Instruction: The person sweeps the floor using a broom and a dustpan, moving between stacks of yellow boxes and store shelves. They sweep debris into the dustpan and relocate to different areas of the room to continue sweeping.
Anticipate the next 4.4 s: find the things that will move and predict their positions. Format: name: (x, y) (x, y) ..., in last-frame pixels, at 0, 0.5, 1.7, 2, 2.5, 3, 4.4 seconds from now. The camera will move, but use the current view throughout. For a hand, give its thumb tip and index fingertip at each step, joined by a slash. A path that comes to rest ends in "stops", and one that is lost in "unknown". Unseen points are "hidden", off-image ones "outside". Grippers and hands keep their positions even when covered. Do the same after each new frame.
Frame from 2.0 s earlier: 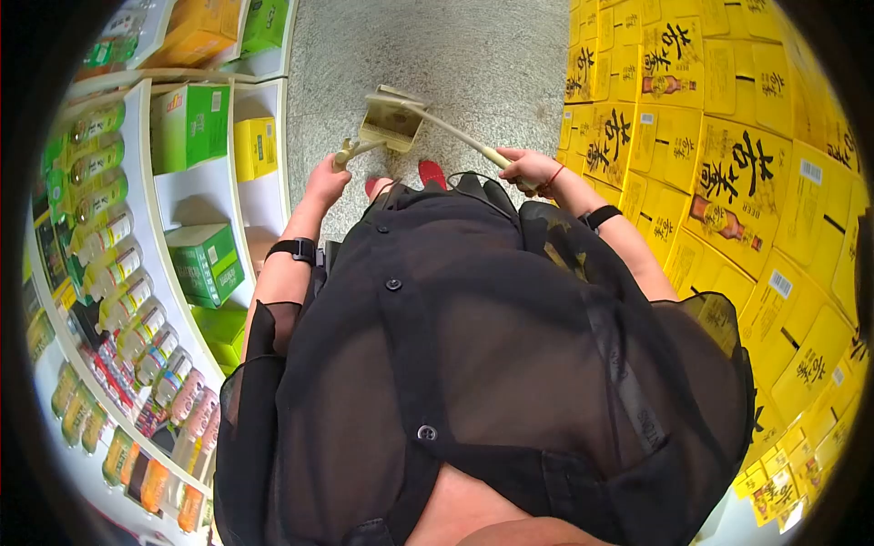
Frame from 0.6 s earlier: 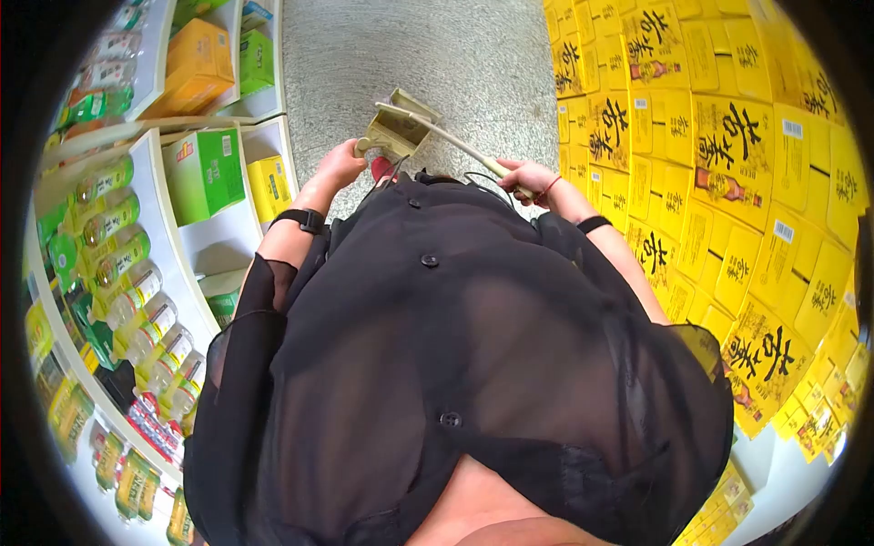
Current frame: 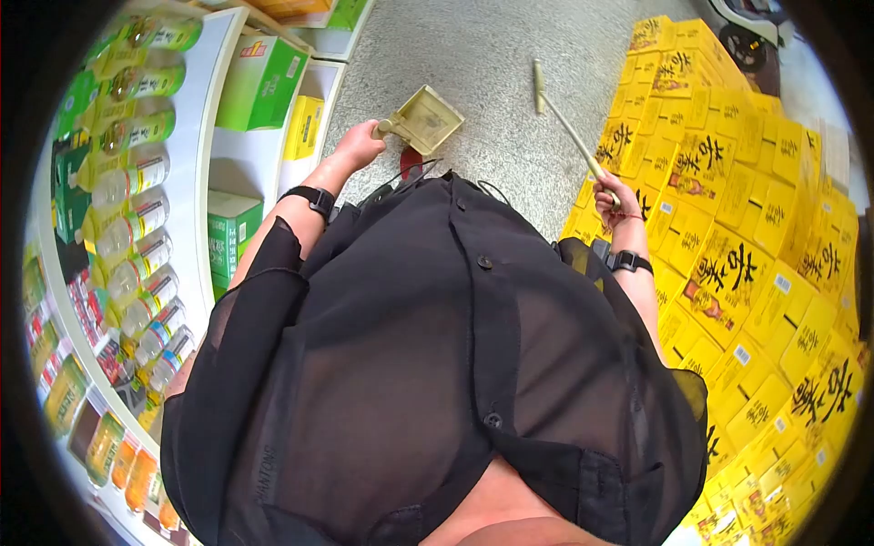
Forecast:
cream long-handled broom: (565, 124) (486, 83) outside outside (444, 10) outside (562, 2)
beige long-handled dustpan: (423, 121) (362, 110) (363, 79) (379, 61) (398, 51) (403, 59) (455, 21)
left hand: (379, 143)/(381, 132) (327, 153)/(326, 140) (352, 131)/(347, 129) (368, 123)/(361, 122) (392, 103)/(382, 102) (397, 103)/(385, 101) (423, 47)/(412, 42)
right hand: (601, 177)/(598, 167) (485, 122)/(492, 119) outside outside (507, 24)/(483, 17) outside (645, 58)/(630, 49)

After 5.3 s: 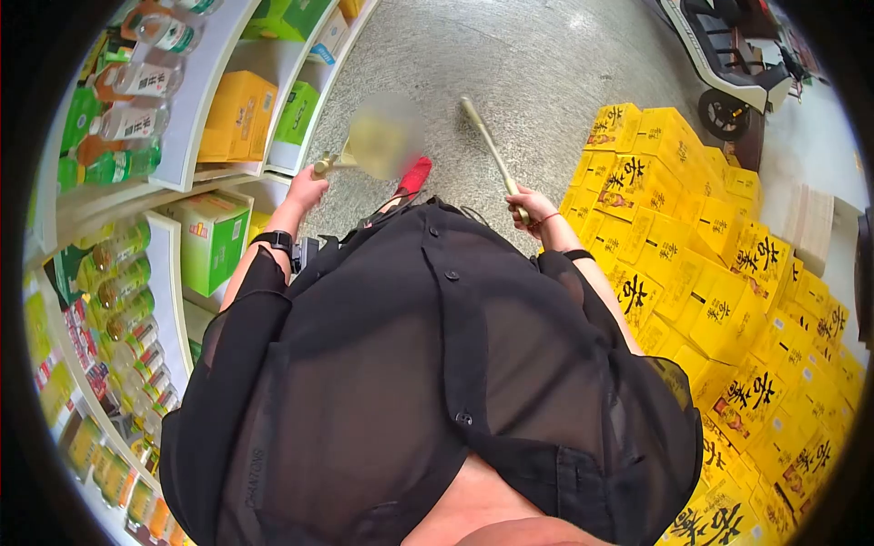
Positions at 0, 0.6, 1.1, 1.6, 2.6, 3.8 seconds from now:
cream long-handled broom: (490, 146) (489, 142) (575, 203) (522, 140) (617, 123) (653, 122)
beige long-handled dustpan: (374, 145) (406, 107) (439, 97) (458, 93) (529, 77) (563, 80)
left hand: (325, 185)/(327, 173) (346, 127)/(351, 117) (380, 102)/(384, 97) (413, 89)/(418, 84) (480, 79)/(482, 73) (522, 70)/(520, 63)
right hand: (506, 197)/(508, 195) (540, 225)/(537, 210) (572, 231)/(570, 235) (526, 199)/(528, 185) (601, 148)/(603, 148) (645, 144)/(646, 145)

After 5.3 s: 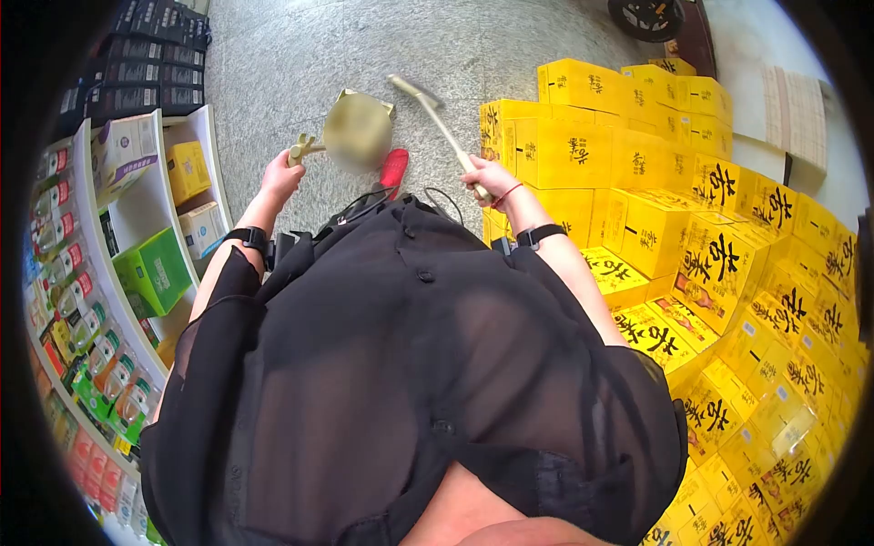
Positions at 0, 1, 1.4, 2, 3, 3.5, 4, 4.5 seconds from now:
cream long-handled broom: (442, 128) (529, 77) (479, 80) (581, 37) (584, 24) (618, 14) outside outside
beige long-handled dustpan: (356, 130) (369, 95) (388, 77) (426, 52) (472, 19) outside outside outside
left hand: (301, 167)/(301, 154) (308, 138)/(310, 126) (340, 115)/(340, 102) (370, 75)/(367, 68) (420, 18)/(417, 11) outside outside outside
right hand: (463, 180)/(458, 162) (527, 104)/(531, 103) (521, 127)/(513, 111) (604, 69)/(602, 67) (628, 74)/(614, 64) (626, 43)/(626, 44) (612, 15)/(599, 15) (648, 27)/(641, 26)

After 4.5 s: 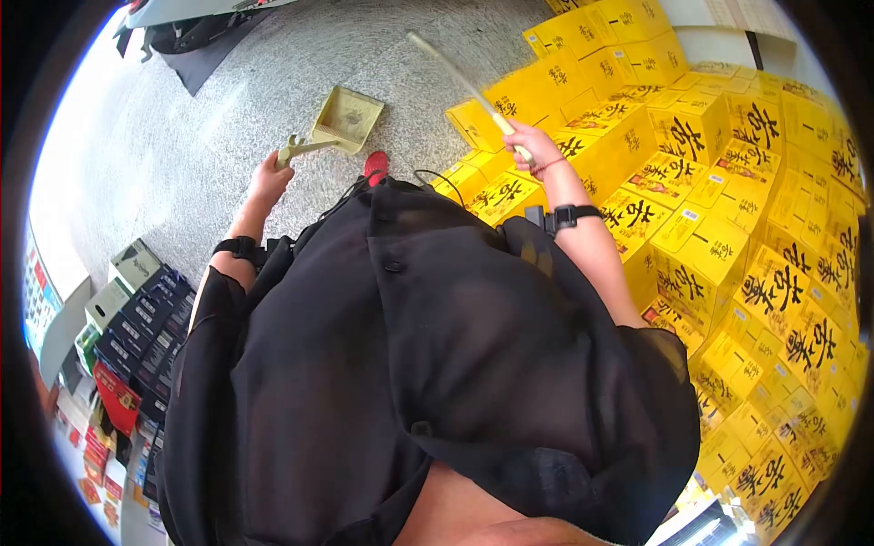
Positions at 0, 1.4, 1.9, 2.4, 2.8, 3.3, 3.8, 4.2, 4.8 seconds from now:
cream long-handled broom: (468, 87) (558, 27) (529, 32) (552, 22) (567, 20) outside outside outside outside
beige long-handled dustpan: (347, 120) (418, 30) (444, 9) (452, 4) outside outside outside outside outside
left hand: (289, 170)/(288, 161) (354, 53)/(351, 50) (391, 25)/(386, 22) (403, 11)/(398, 7) outside outside outside outside outside
right hand: (504, 141)/(498, 125) (575, 56)/(577, 57) (549, 74)/(542, 68) (603, 72)/(591, 65) (572, 48)/(572, 47) (544, 24)/(532, 23) outside outside (558, 7)/(553, 6)

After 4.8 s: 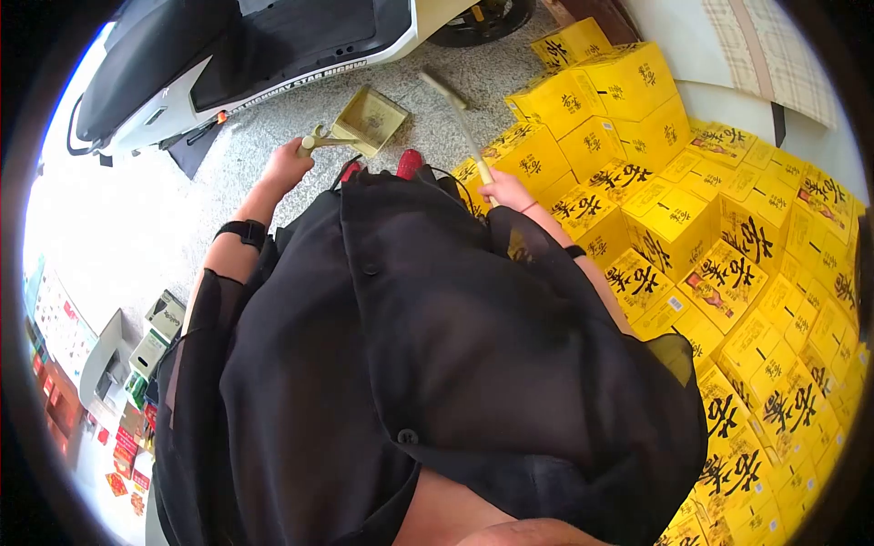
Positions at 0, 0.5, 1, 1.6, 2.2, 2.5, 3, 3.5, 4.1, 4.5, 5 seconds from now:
cream long-handled broom: (462, 124) (445, 123) (395, 103) (343, 170) (362, 208) (307, 249) (327, 327) (334, 346) (232, 318) (263, 356) (242, 351)
beige long-handled dustpan: (369, 121) (366, 129) (319, 135) (280, 140) (280, 163) (277, 187) (263, 240) (259, 253) (226, 256) (211, 263) (206, 279)
left hand: (308, 160)/(308, 147) (304, 176)/(302, 164) (268, 176)/(270, 161) (231, 169)/(236, 156) (222, 181)/(228, 165) (225, 197)/(229, 184) (204, 232)/(207, 215) (204, 238)/(209, 224) (193, 246)/(200, 232) (176, 243)/(185, 230) (179, 267)/(186, 257)
right hand: (480, 189)/(478, 178) (490, 177)/(484, 152) (408, 146)/(412, 140) (379, 261)/(386, 234) (349, 242)/(356, 238) (316, 294)/(318, 282) (328, 376)/(338, 357) (315, 361)/(318, 362) (236, 344)/(240, 335) (258, 380)/(266, 372) (230, 353)/(231, 355)

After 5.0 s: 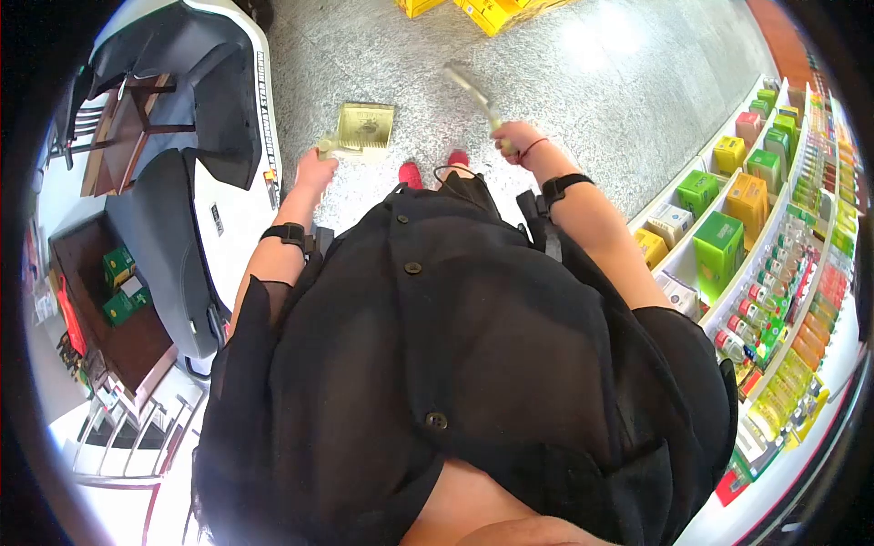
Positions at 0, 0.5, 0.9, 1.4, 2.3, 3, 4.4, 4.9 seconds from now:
cream long-handled broom: (485, 104) (508, 169) (608, 208) (593, 233) (627, 254) (493, 314) (547, 366) (542, 392)
beige long-handled dustpan: (365, 128) (411, 151) (458, 172) (507, 207) (489, 222) (454, 274) (489, 335) (499, 354)
left hand: (334, 163)/(332, 156) (370, 175)/(364, 163) (423, 199)/(416, 183) (462, 223)/(458, 208) (429, 246)/(426, 228) (405, 297)/(407, 281) (445, 350)/(449, 335) (454, 360)/(458, 347)
right hand: (491, 133)/(496, 137) (567, 208)/(555, 193) (622, 241)/(622, 240) (589, 271)/(592, 267) (615, 275)/(616, 279) (508, 351)/(507, 327) (528, 389)/(530, 386) (549, 423)/(548, 407)

